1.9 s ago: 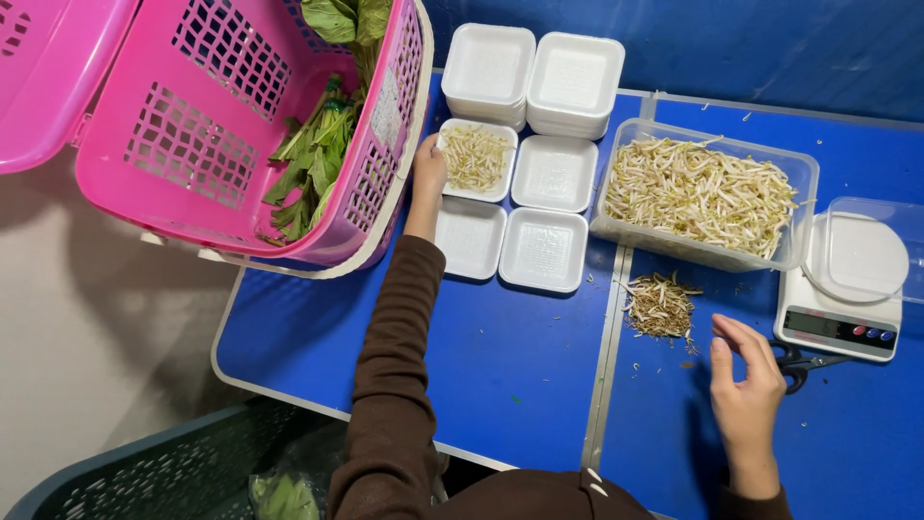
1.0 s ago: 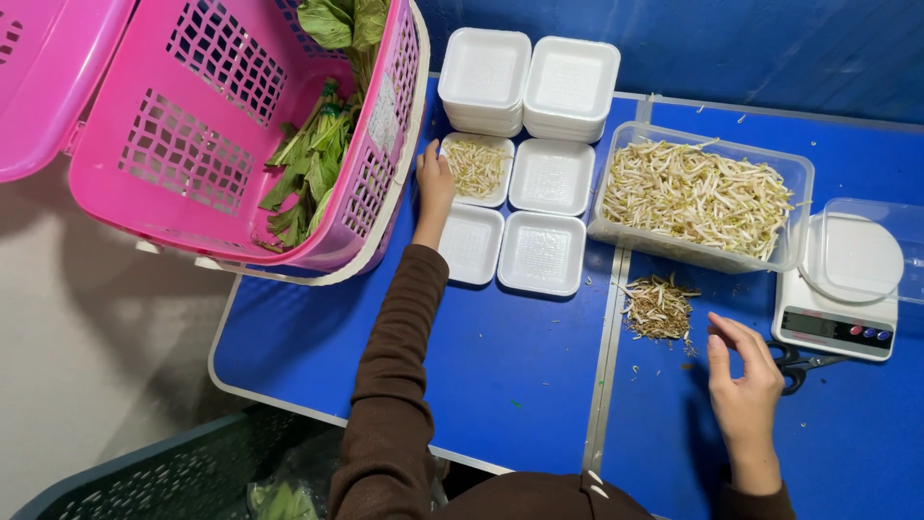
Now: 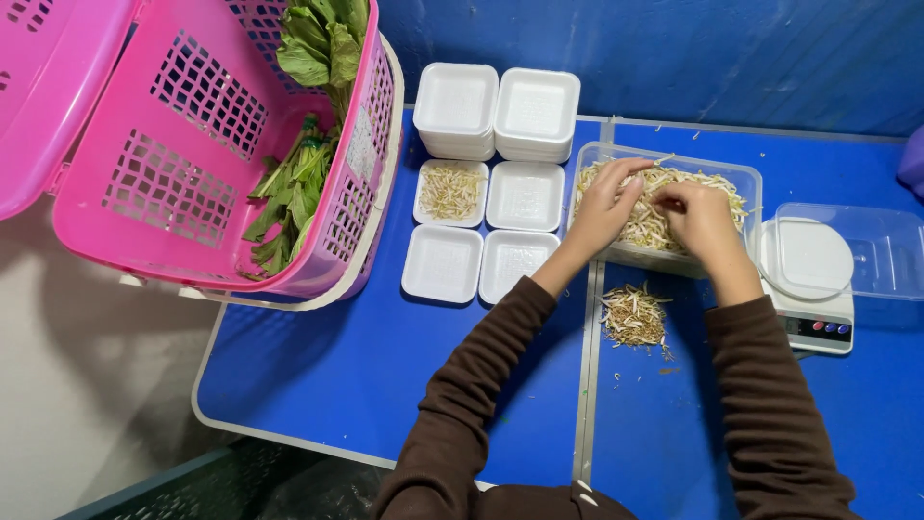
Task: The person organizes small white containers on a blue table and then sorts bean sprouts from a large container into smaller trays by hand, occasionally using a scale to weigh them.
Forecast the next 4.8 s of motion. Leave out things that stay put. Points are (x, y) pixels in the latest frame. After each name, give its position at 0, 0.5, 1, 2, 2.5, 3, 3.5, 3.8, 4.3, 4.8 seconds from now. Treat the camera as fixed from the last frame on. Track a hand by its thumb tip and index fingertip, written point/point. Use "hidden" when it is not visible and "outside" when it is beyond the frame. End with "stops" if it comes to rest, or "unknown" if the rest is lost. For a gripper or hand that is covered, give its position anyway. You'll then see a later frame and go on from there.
handful of bean sprouts: hidden (639, 204) (624, 198) (621, 198) (620, 195) (620, 197) stops
left hand: (639, 180)/(652, 161) (635, 161)/(669, 159) (620, 165)/(652, 158) (621, 166)/(654, 159) (615, 166)/(648, 157) (618, 168)/(650, 160) (620, 168)/(646, 168) (625, 168)/(657, 159) stops
right hand: (660, 204)/(652, 201) (653, 191)/(650, 182) (664, 226)/(664, 208) (669, 214)/(672, 181) (656, 234)/(657, 215) (682, 175)/(685, 169) (642, 165)/(642, 151) (684, 176)/(681, 165) (660, 210)/(661, 182) (690, 163)/(694, 153)

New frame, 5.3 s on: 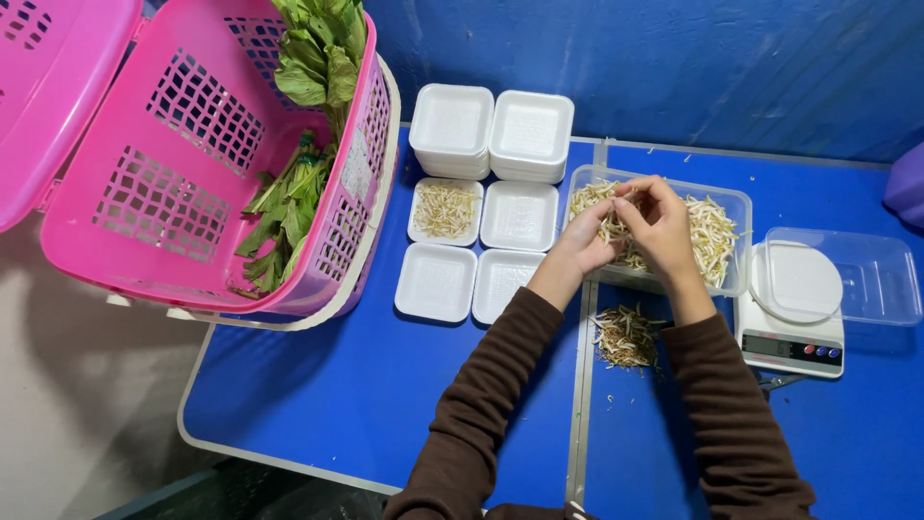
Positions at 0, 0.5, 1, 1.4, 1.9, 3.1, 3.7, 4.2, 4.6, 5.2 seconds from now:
handful of bean sprouts: (612, 228) (617, 224) (618, 215) (618, 216) (614, 211) (637, 220) (700, 242) (752, 260) (797, 276) (797, 276)
left hand: (617, 199)/(627, 197) (622, 200)/(626, 194) (602, 175)/(640, 175) (615, 188)/(642, 178) (602, 185)/(629, 170) (633, 196)/(645, 165) (793, 193)/(804, 166) (905, 232)/(882, 211) (761, 157)/(761, 130) (659, 216)/(665, 178)
right hand: (615, 199)/(616, 189) (633, 199)/(632, 203) (649, 182)/(640, 189) (685, 178)/(677, 173) (616, 204)/(640, 171) (688, 206)/(675, 183) (786, 215)/(764, 197) outside/(898, 212) outside (626, 250)/(634, 209)

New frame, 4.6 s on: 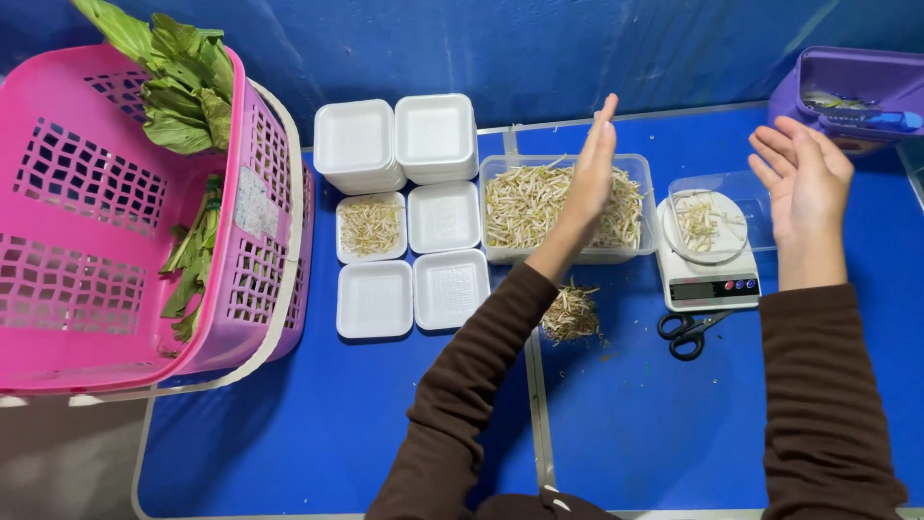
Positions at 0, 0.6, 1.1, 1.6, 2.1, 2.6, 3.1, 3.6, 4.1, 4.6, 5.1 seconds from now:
handful of bean sprouts: hidden hidden hidden (557, 171) (533, 178) (535, 197) (544, 214) (546, 220) (543, 222) (541, 236) (544, 237)
left hand: (609, 125)/(613, 97) (548, 195)/(546, 157) (526, 183)/(533, 161) (513, 159)/(531, 145) (525, 151)/(549, 135) (517, 168)/(545, 148) (515, 190)/(543, 167) (512, 200)/(540, 175) (510, 201)/(538, 175) (525, 210)/(553, 187) (540, 218)/(538, 176)
right hand: (791, 132)/(772, 122) (537, 231)/(537, 190) (550, 214)/(538, 207) (558, 154)/(560, 147) (529, 178)/(528, 153) (560, 169)/(558, 140) (587, 178)/(582, 144) (616, 182)/(601, 149) (614, 185)/(599, 152) (588, 180)/(582, 144) (594, 199)/(590, 166)

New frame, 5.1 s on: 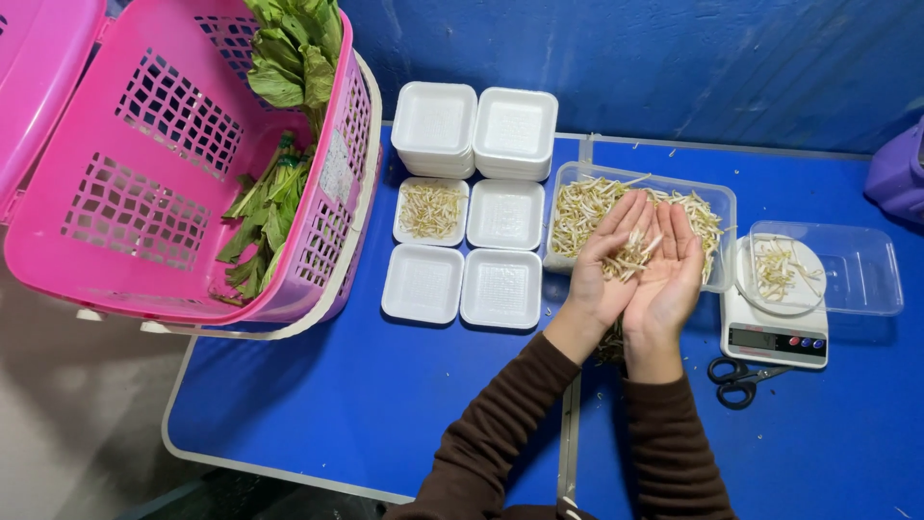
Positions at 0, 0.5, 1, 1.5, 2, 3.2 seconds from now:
left hand: (630, 238)/(634, 194) (612, 230)/(639, 192) (624, 221)/(647, 213) (838, 196)/(848, 183) (834, 175)/(844, 161) (534, 183)/(570, 167)
right hand: (708, 230)/(705, 195) (700, 245)/(693, 214) (677, 240)/(671, 212) (869, 206)/(851, 182) (914, 203)/(892, 183) (631, 234)/(631, 223)

